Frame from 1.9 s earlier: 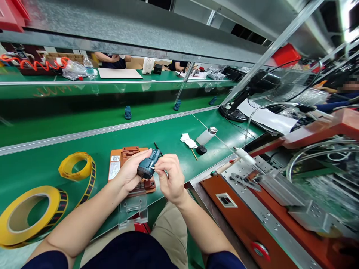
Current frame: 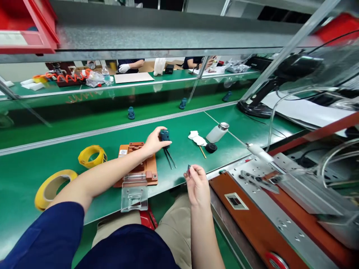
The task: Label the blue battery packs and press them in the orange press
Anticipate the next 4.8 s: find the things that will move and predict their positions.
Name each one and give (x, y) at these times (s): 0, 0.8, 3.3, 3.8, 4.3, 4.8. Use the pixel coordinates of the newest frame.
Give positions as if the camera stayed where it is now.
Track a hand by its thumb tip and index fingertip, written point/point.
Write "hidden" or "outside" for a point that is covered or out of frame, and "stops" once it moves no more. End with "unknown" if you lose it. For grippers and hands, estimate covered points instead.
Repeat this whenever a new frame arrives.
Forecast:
blue battery pack: (164, 137) (178, 143) stops
blue battery pack: (131, 113) (131, 113) (120, 117) (123, 118) (111, 144) (128, 154)
small dark label: (189, 170) (131, 176) hidden hidden hidden hidden
left hand: (173, 144)/(168, 132) (121, 178)/(130, 180) unknown
right hand: (191, 167)/(193, 167) (136, 178)/(132, 175) (127, 119)/(119, 116) (127, 119)/(126, 115) (112, 137)/(121, 138) (129, 167)/(129, 138)

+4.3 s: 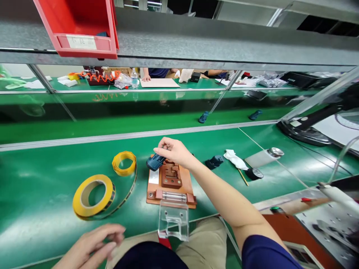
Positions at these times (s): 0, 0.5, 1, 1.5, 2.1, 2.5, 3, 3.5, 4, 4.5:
blue battery pack: (156, 160) (175, 175) (171, 168) stops
black tweezers: (201, 171) (201, 171) (201, 171) (201, 169) (201, 171) (215, 160) (161, 159) (183, 158) (203, 159) (203, 159)
clear hinged jig lid: (173, 221) (173, 221) (173, 221) (179, 191) (171, 184) stops
coiled yellow label tape: (125, 163) (125, 163) (125, 163) (125, 163) (126, 166) (126, 173) (126, 187) (126, 178) (128, 181) (122, 173)
small dark label: hidden hidden hidden hidden hidden hidden (129, 177) (148, 168) (175, 172) (175, 172)
left hand: (119, 241)/(125, 217) (173, 174)/(178, 171) (154, 216)/(152, 213) (164, 191)/(169, 180) (145, 167)/(142, 164) (134, 165)/(130, 160) (126, 176)/(122, 177) (133, 166)/(130, 167) (146, 166)/(141, 161) (175, 209)/(180, 193)
right hand: (155, 150)/(161, 152) (178, 192)/(179, 157) (169, 180)/(166, 158) (203, 175)/(201, 168) (210, 183)/(207, 179) (208, 173)/(204, 169) (145, 167)/(149, 161) (163, 164)/(165, 162) (186, 165)/(187, 164) (185, 165)/(187, 164)

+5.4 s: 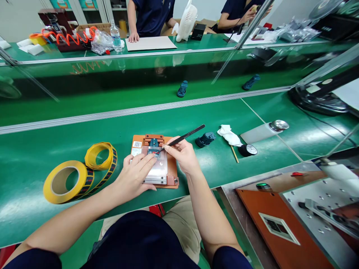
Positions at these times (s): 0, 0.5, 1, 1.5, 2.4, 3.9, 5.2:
blue battery pack: (154, 146) (154, 146) (154, 146) (154, 146) (159, 152) (181, 163) outside
black tweezers: (183, 137) (196, 139) (184, 150) stops
clear hinged jig lid: (156, 165) (154, 161) (154, 202) (156, 202) (152, 199) stops
small dark label: (154, 152) (153, 153) (153, 153) (153, 153) (161, 161) (184, 172) outside
left hand: (154, 185)/(156, 159) (156, 168)/(151, 142) (151, 223)/(157, 213) (149, 209)/(159, 204) (156, 145)/(157, 134) (184, 160)/(184, 147) unknown
right hand: (164, 147)/(168, 144) (187, 153)/(187, 148) (173, 162)/(165, 153) (159, 158)/(151, 155) (160, 174)/(167, 151) (179, 189)/(194, 166) unknown

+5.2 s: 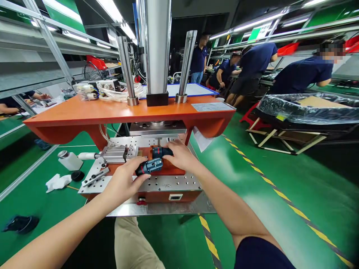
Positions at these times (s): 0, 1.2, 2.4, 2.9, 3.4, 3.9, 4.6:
blue battery pack: (150, 167) (165, 154) hidden hidden hidden hidden hidden
blue battery pack: (162, 152) (208, 182) hidden hidden hidden hidden hidden
small dark label: (144, 168) (160, 154) hidden hidden hidden hidden hidden
left hand: (148, 173)/(148, 160) (80, 180)/(85, 187) unknown
right hand: (164, 154)/(163, 149) (208, 183)/(208, 186) unknown

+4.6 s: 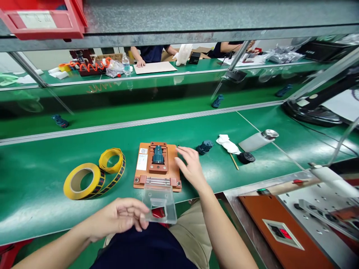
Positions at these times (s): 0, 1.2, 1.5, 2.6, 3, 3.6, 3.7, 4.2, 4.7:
black tweezers: hidden (191, 160) (191, 159) (136, 139) (158, 136) (183, 140) stops
clear hinged jig lid: (159, 205) (160, 169) stops
coiled yellow label tape: (112, 161) (115, 153) (116, 148) (114, 170) (117, 158) (114, 155) stops
small dark label: hidden hidden hidden (115, 158) (133, 150) (160, 157) stops
left hand: (136, 220)/(149, 209) (112, 157)/(117, 149) (126, 138)/(126, 136) (114, 160)/(110, 161) (123, 150)/(122, 150) (147, 169)/(148, 161) (157, 186)/(160, 173) (158, 187)/(164, 175) (159, 187)/(163, 171)
right hand: (177, 159)/(175, 150) (194, 167)/(194, 163) (196, 166)/(195, 164) (126, 147)/(131, 143) (145, 143)/(148, 141) (172, 146)/(173, 146) stops

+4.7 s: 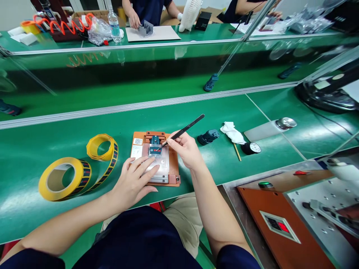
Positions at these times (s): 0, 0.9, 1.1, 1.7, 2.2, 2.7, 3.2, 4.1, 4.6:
blue battery pack: (155, 146) (155, 146) (155, 146) (155, 146) (153, 147) (156, 150) (181, 163) (164, 159) (182, 154)
black tweezers: (183, 130) (189, 144) (188, 148) (195, 153) (195, 153) (195, 153) (195, 153) (195, 153) hidden
clear hinged jig lid: (157, 164) (157, 169) (157, 205) (158, 200) (158, 201) (152, 204) stops
small dark label: (155, 150) (154, 151) (154, 151) (154, 151) (152, 152) (158, 160) (185, 175) (186, 170) (187, 167)
left hand: (155, 184)/(159, 167) (155, 178)/(154, 164) (149, 219)/(155, 222) (155, 208)/(162, 203) (153, 206)/(161, 203) (146, 156)/(144, 138) (188, 160)/(185, 142) (172, 142)/(167, 150) (182, 152)/(181, 136)
right hand: (168, 139)/(170, 138) (192, 151)/(190, 146) (193, 155)/(192, 147) (163, 155)/(155, 150) (157, 151)/(156, 141) (153, 167)/(162, 150) (190, 166)/(187, 169) (160, 175)/(161, 161) (176, 173)/(191, 151)

